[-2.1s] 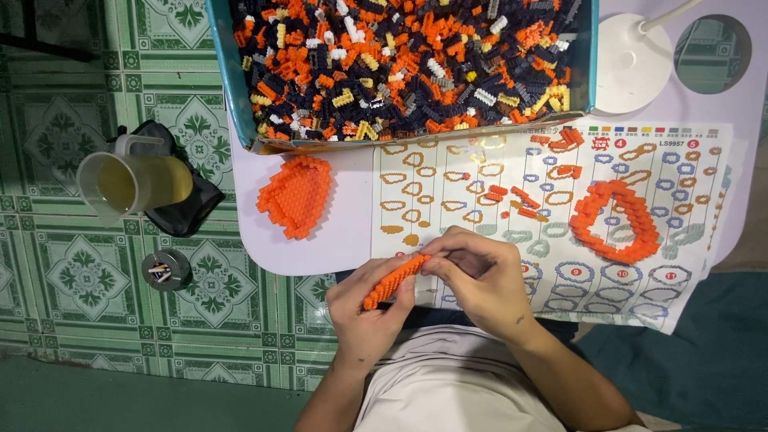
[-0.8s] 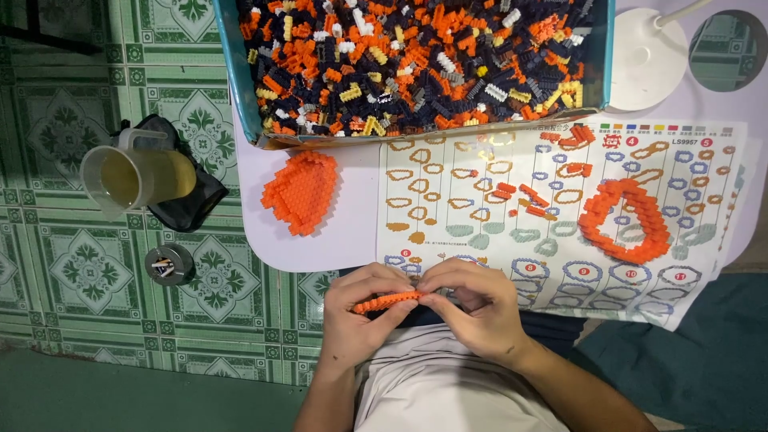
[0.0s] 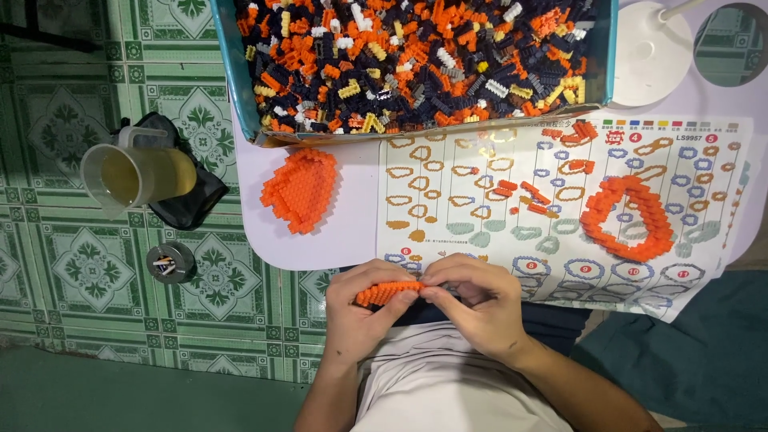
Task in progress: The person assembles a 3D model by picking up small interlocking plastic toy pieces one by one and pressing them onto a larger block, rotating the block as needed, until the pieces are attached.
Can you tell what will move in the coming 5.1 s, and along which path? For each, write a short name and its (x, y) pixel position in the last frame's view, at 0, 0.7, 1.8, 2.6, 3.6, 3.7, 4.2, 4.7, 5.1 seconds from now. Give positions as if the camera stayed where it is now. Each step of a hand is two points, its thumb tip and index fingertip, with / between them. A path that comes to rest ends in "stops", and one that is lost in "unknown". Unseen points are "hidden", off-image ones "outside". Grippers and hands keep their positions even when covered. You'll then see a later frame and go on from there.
flat orange interlocking block assembly: (386, 292) (389, 265) (394, 257) (379, 256) (377, 259) (377, 259) (391, 266) (401, 260) (401, 260)
left hand: (414, 298)/(408, 278) (400, 286)/(372, 238) (390, 270)/(381, 231) (377, 267)/(363, 229) (382, 258)/(379, 246) (381, 258)/(378, 246) (377, 260)/(379, 247) (392, 257)/(390, 247) (391, 257)/(388, 246)
right hand: (428, 297)/(428, 286) (426, 296)/(426, 279) (518, 199)/(520, 179) (509, 214)/(519, 203) (431, 250)/(420, 241) stops

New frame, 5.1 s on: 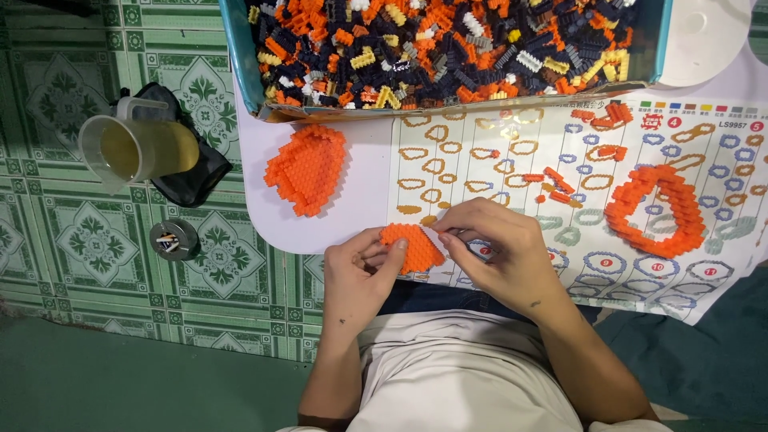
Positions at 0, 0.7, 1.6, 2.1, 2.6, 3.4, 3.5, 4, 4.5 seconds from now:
flat orange interlocking block assembly: (413, 247) (412, 249) (413, 252) (414, 252) (412, 254) (413, 257) (415, 258) (418, 259) (431, 256)
left hand: (403, 244)/(400, 232) (401, 249)/(403, 237) (406, 254)/(407, 240) (405, 252)/(406, 239) (404, 253)/(406, 244) (428, 264)/(420, 246) (428, 262)/(423, 250) (433, 262)/(426, 261) (440, 262)/(433, 261)
right hand: (444, 236)/(435, 229) (444, 238)/(433, 229) (443, 238)/(433, 229) (444, 237)/(434, 228) (446, 240)/(434, 232) (438, 257)/(427, 250) (440, 258)/(430, 249) (437, 260)/(431, 251) (453, 249)/(444, 248)

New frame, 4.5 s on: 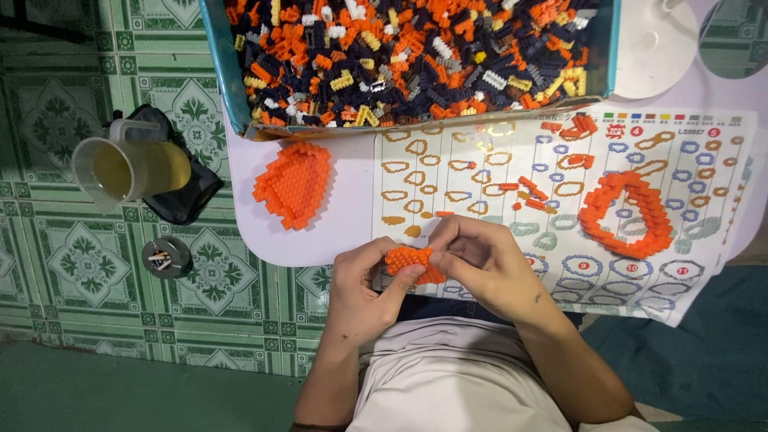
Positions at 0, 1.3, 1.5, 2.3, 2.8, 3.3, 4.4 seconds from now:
flat orange interlocking block assembly: (414, 263) (430, 234) (428, 233) (432, 234) (440, 236) stops
small orange toy piece: hidden hidden hidden (464, 250) (466, 227) hidden hidden
left hand: (422, 268)/(415, 267) (455, 238)/(448, 226) (455, 239)/(450, 227) (455, 244)/(450, 235) (463, 244)/(457, 229) (468, 244)/(461, 223) (463, 240)/(458, 221)
right hand: (435, 255)/(427, 254) (461, 240)/(450, 230) (460, 238)/(450, 232) (484, 224)/(472, 213) (473, 232)/(465, 219) (470, 231)/(463, 220) (466, 230)/(464, 214)

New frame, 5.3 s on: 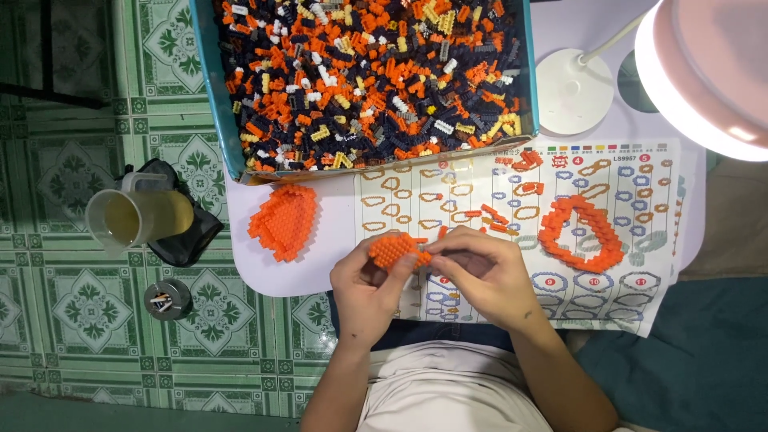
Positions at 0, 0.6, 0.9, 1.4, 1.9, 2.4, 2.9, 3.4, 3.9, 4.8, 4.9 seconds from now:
flat orange interlocking block assembly: (397, 251) (397, 258) (397, 255) (393, 259) (396, 260) (400, 263) (398, 267) (412, 256) (397, 252) (411, 266) (411, 266)
small orange toy piece: (425, 257) (424, 259) (425, 257) (436, 248) (434, 249) (435, 249) (434, 247) (465, 204) (464, 219) stops
left hand: (416, 259)/(406, 243) (421, 265)/(409, 249) (418, 261)/(409, 248) (427, 266)/(413, 251) (434, 262)/(409, 255) (436, 263)/(416, 257) (436, 260)/(413, 268) (454, 254)/(422, 248) (452, 264)/(417, 241) (451, 275)/(432, 244) (448, 268)/(432, 246)
right hand: (433, 262)/(427, 250) (436, 262)/(427, 255) (434, 260)/(424, 252) (443, 251)/(433, 238) (442, 248)/(435, 239) (446, 247)/(435, 241) (446, 243)/(435, 242) (475, 217)/(472, 210) (488, 209)/(486, 207) (456, 245)/(456, 235) (455, 250)/(456, 236)

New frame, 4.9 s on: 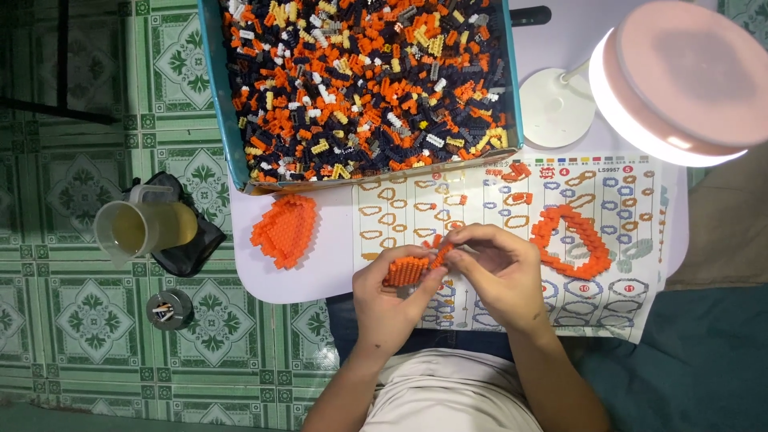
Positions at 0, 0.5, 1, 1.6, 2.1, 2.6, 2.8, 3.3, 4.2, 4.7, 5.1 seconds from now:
flat orange interlocking block assembly: (407, 271) (402, 257) (404, 249) (404, 259) (404, 262) (404, 265) (399, 261) (397, 261) (387, 287) (373, 318) (371, 317)
long thin orange toy piece: (440, 256) (437, 252) (428, 249) (424, 247) (425, 253) (426, 259) (426, 262) (423, 265) hidden hidden hidden
left hand: (443, 273)/(427, 251) (425, 263)/(426, 246) (411, 256)/(405, 230) (427, 267)/(411, 244) (429, 267)/(416, 247) (433, 271)/(419, 250) (424, 261)/(413, 247) (422, 263)/(403, 248) (415, 288)/(401, 274) (397, 324)/(381, 313) (393, 319)/(383, 315)
right hand: (449, 256)/(450, 243) (441, 255)/(439, 239) (437, 256)/(432, 244) (434, 260)/(427, 248) (436, 268)/(427, 256) (443, 268)/(431, 262) (444, 264)/(431, 259) (432, 270)/(424, 260) (419, 298)/(415, 285) (403, 325)/(392, 310) (394, 321)/(390, 313)

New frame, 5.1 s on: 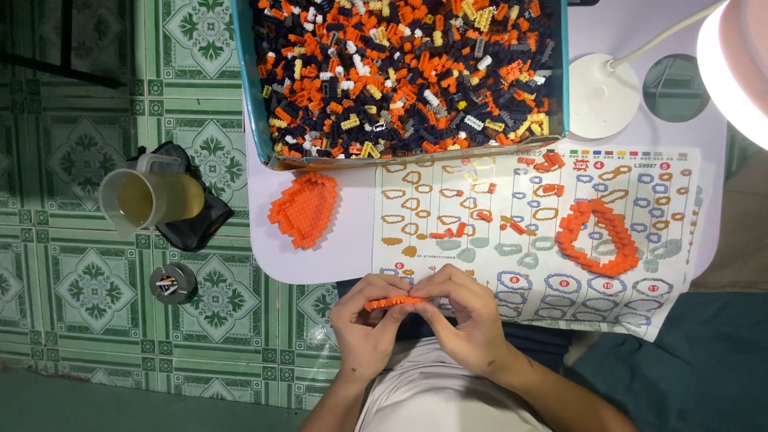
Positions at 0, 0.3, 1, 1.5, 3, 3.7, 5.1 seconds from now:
flat orange interlocking block assembly: (392, 302) (392, 300) (401, 320) (400, 322) (446, 281) (449, 268) (370, 264)
left hand: (416, 306)/(405, 301) (416, 302)/(405, 297) (421, 324)/(416, 315) (421, 324)/(417, 315) (451, 277)/(456, 272) (460, 271)/(464, 268) (365, 272)/(359, 240)
right hand: (416, 308)/(413, 300) (416, 308)/(413, 299) (426, 324)/(415, 315) (421, 328)/(420, 324) (459, 276)/(460, 282) (470, 266)/(472, 249) (483, 242)/(473, 238)

